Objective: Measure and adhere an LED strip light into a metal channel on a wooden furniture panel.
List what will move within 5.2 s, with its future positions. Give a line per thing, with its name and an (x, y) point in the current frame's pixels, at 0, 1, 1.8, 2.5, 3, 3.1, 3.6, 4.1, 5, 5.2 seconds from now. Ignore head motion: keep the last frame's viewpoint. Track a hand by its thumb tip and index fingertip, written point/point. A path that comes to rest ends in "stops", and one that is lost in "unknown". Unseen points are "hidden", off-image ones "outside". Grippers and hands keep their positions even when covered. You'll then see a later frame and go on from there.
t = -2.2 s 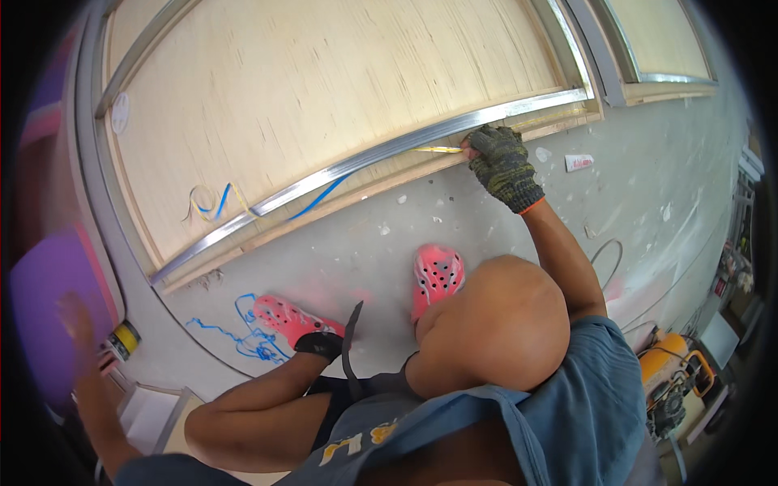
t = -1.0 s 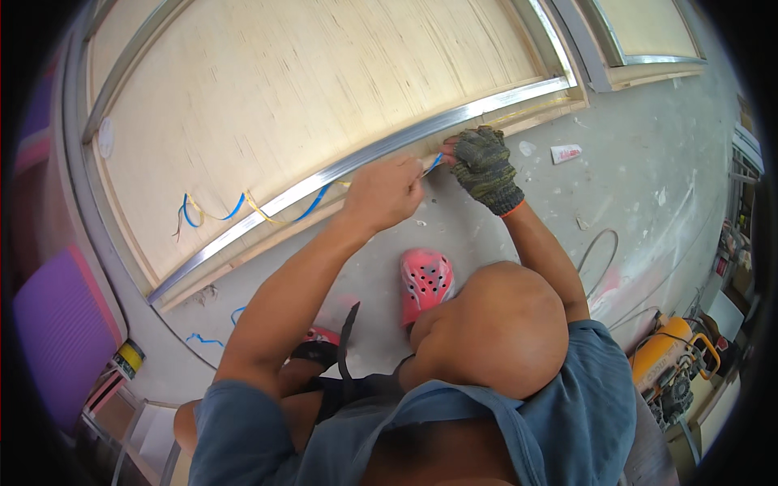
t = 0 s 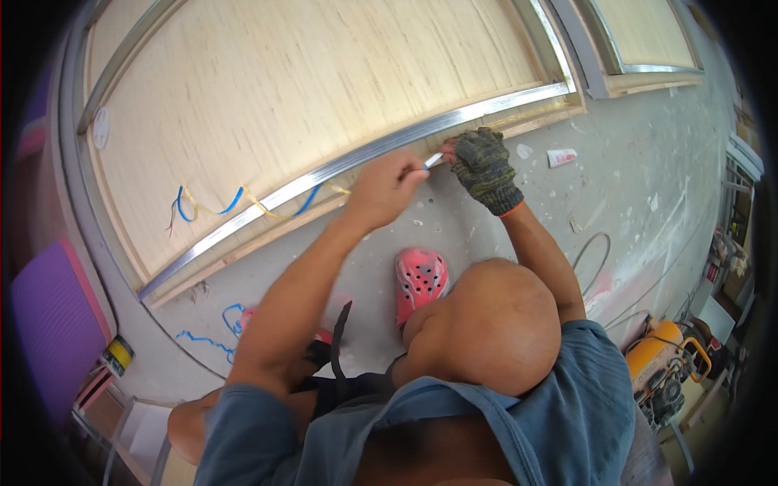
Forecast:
yellow LED strip with blue backing and wire leads: (430, 162) (328, 122) (338, 134) (411, 161) (397, 160) (391, 162) (392, 168) (321, 205) (388, 163) (394, 165)
short piece of blue backing film: (422, 168) hidden (95, 178) stops
left hand: (420, 171)/(416, 173) (87, 174)/(85, 167) (271, 167)/(267, 158) (393, 185)/(398, 175) (369, 185)/(378, 171) (369, 186)/(376, 173) (379, 189)/(378, 176) (391, 186)/(374, 184) (374, 187)/(372, 176) (372, 183)/(372, 177)
right hand: (446, 157)/(445, 151) (463, 148)/(474, 143) (443, 153)/(445, 145) (433, 153)/(438, 143) (456, 159)/(463, 143) (449, 166)/(455, 149) (410, 179)/(409, 159) (393, 185)/(394, 176) (543, 113)/(545, 108) (583, 100)/(584, 96)

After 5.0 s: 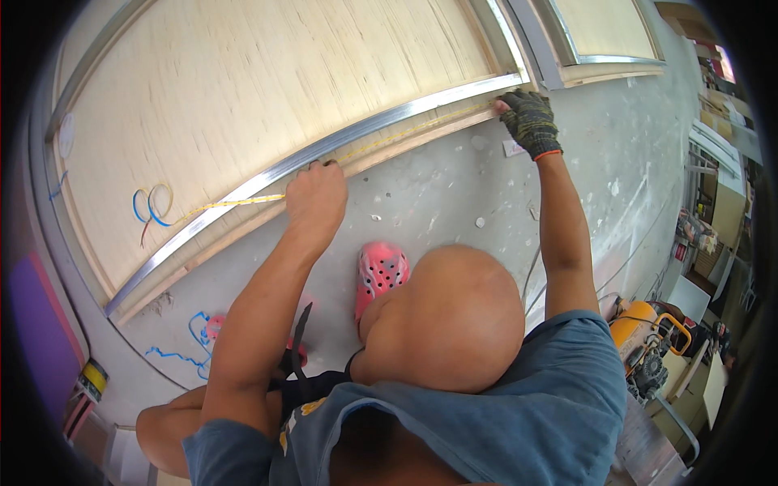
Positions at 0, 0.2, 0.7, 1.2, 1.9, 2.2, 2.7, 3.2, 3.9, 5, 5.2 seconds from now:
yellow LED strip with blue backing and wire leads: (345, 159) (351, 160) (341, 161) (279, 199) (180, 251) (162, 263) (136, 315) (138, 321) (166, 289) (177, 260) (178, 259)
crumpled blue backing film: hidden hidden hidden hidden hidden hidden (123, 324) (105, 328) (150, 290) (139, 285) (140, 284)
left hand: (331, 182)/(329, 172) (330, 178)/(330, 173) (314, 186)/(323, 165) (210, 244)/(209, 239) (134, 300)/(132, 299) (122, 314)/(121, 311) (107, 337)/(105, 337) (97, 336)/(93, 337) (142, 291)/(137, 277) (173, 272)/(166, 264) (175, 270)/(172, 263)
right hand: (498, 106)/(501, 101) (538, 92)/(540, 89) (530, 89)/(543, 86) (536, 92)/(541, 91) (258, 269)/(233, 261) (222, 277)/(193, 266) (161, 313)/(150, 296) (150, 313)/(145, 302) (176, 290)/(172, 279) (184, 263)/(191, 252) (184, 264)/(191, 254)

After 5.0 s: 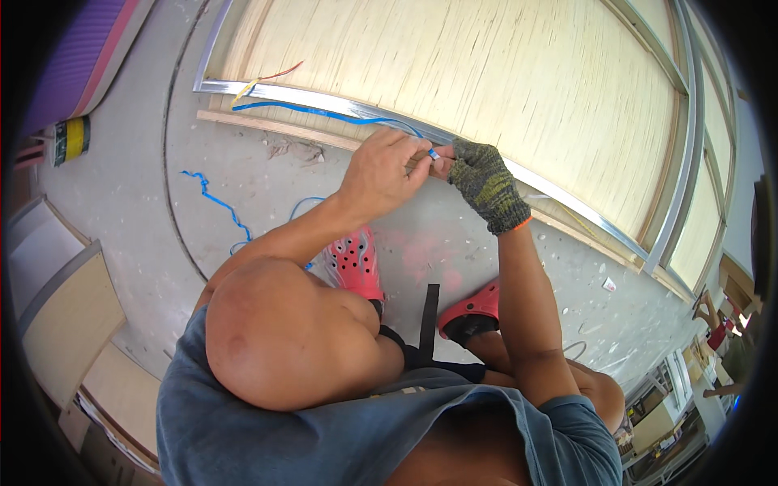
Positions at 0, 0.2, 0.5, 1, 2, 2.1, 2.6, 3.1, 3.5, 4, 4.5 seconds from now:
crumpled blue backing film: (328, 114) (331, 114) (330, 115) (333, 116) (333, 116) (336, 115) (335, 117) (337, 117) stops
left hand: (425, 160)/(426, 146) (427, 160)/(425, 150) (427, 160)/(426, 155) (426, 156)/(424, 153) (428, 159)/(425, 159) (428, 158)/(427, 157) (425, 155)/(428, 148) (429, 157)/(427, 154) (433, 161)/(435, 158) stops
right hand: (434, 163)/(434, 158) (432, 164)/(433, 160) (431, 166)/(435, 166) (431, 164)/(433, 162) (433, 166)/(437, 168) (434, 163)/(436, 161) (434, 162)/(436, 161) (434, 160)/(433, 157) (446, 146)/(442, 162) stops

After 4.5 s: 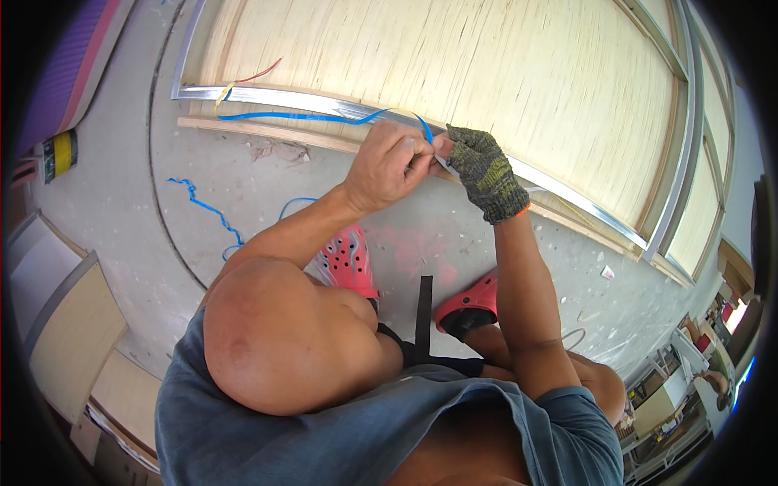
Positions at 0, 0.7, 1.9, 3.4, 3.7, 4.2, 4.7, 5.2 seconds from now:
yellow LED strip with blue backing and wire leads: (433, 147) (433, 146) (429, 144) (427, 143) (427, 150) (426, 142) (425, 150) (406, 144)
crumpled blue backing film: (323, 117) (324, 118) (323, 116) (323, 116) (322, 116) (322, 116) (322, 116) (252, 105)
left hand: (423, 155)/(422, 151) (423, 155)/(424, 153) (424, 147)/(424, 144) (421, 149)/(418, 150) (416, 148)/(415, 147) (421, 150)/(418, 149) (415, 148)/(415, 146) (189, 97)/(184, 104)
right hand: (431, 145)/(433, 156) (433, 158)/(426, 154) (430, 155)/(427, 158) (425, 156)/(430, 156) (428, 158)/(430, 158) (425, 156)/(429, 154) (427, 160)/(426, 155) (437, 166)/(433, 161)

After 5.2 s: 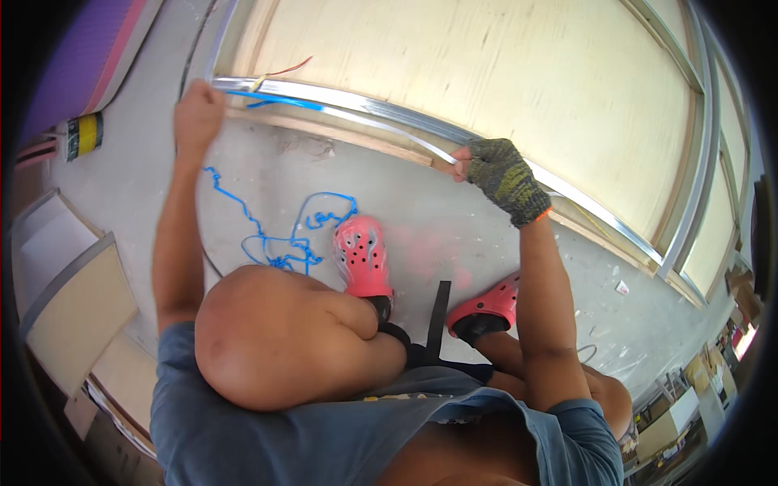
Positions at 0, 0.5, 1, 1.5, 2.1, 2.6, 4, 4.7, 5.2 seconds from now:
yellow LED strip with blue backing and wire leads: (425, 145) (422, 147) (414, 157) (481, 205) (497, 183) (476, 171) (461, 165) (473, 167) (487, 179)
crumpled blue backing film: (277, 100) (265, 122) stops
left hand: (215, 88)/(209, 95) (230, 93)/(237, 54) (402, 161)/(409, 145) (394, 207)/(393, 199) (362, 143)/(346, 148) (358, 125)/(330, 131) (350, 118)/(335, 111) (336, 119)/(326, 112) (331, 116)/(316, 109)
right hand: (455, 167)/(452, 162) (445, 173)/(445, 165) (430, 165)/(432, 157) (560, 148)/(561, 127) (558, 304)/(565, 295) (506, 262)/(507, 250) (461, 244)/(452, 224) (354, 170)/(364, 140) (510, 217)/(521, 194)

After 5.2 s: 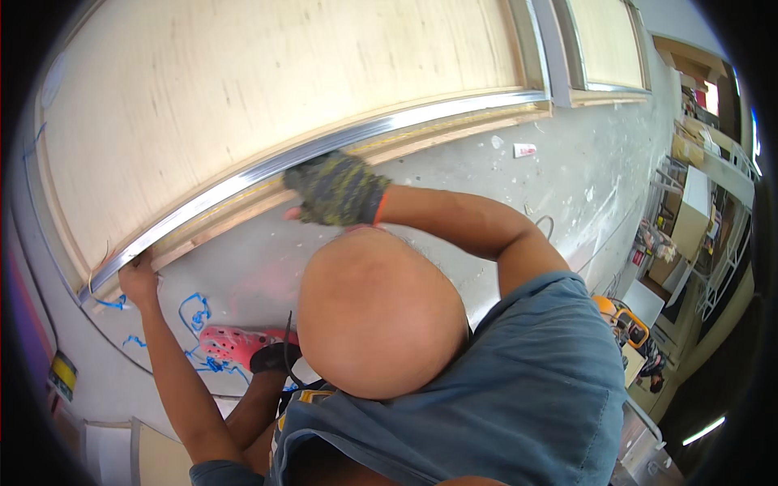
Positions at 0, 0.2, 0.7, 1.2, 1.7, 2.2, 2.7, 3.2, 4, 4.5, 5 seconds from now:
yellow LED strip with blue backing and wire leads: (274, 185) (310, 160) (228, 188) (129, 285) (134, 283) (128, 319) (140, 281) (117, 309) (166, 227) stops
crumpled blue backing film: (114, 303) (114, 303) (114, 303) (114, 314) (114, 324) (115, 333) hidden hidden (110, 325) stops
left hand: (147, 247)/(139, 249) (143, 250)/(135, 253) (148, 267)/(139, 257) (107, 311)/(104, 305) (117, 326)/(109, 316) (109, 336)/(112, 332) (108, 336)/(89, 328) (118, 330)/(121, 326) (97, 286)/(96, 288) (99, 280)/(99, 276) (100, 283)/(102, 284)
right hand: (290, 218)/(295, 181) (398, 166)/(405, 142) (451, 145)/(452, 127) (145, 300)/(134, 288) (120, 310)/(115, 306) (135, 315)/(127, 314) (139, 314)/(138, 312) (130, 308)/(119, 297) (187, 262)/(164, 240) (194, 259)/(171, 241) (194, 255)/(172, 238)

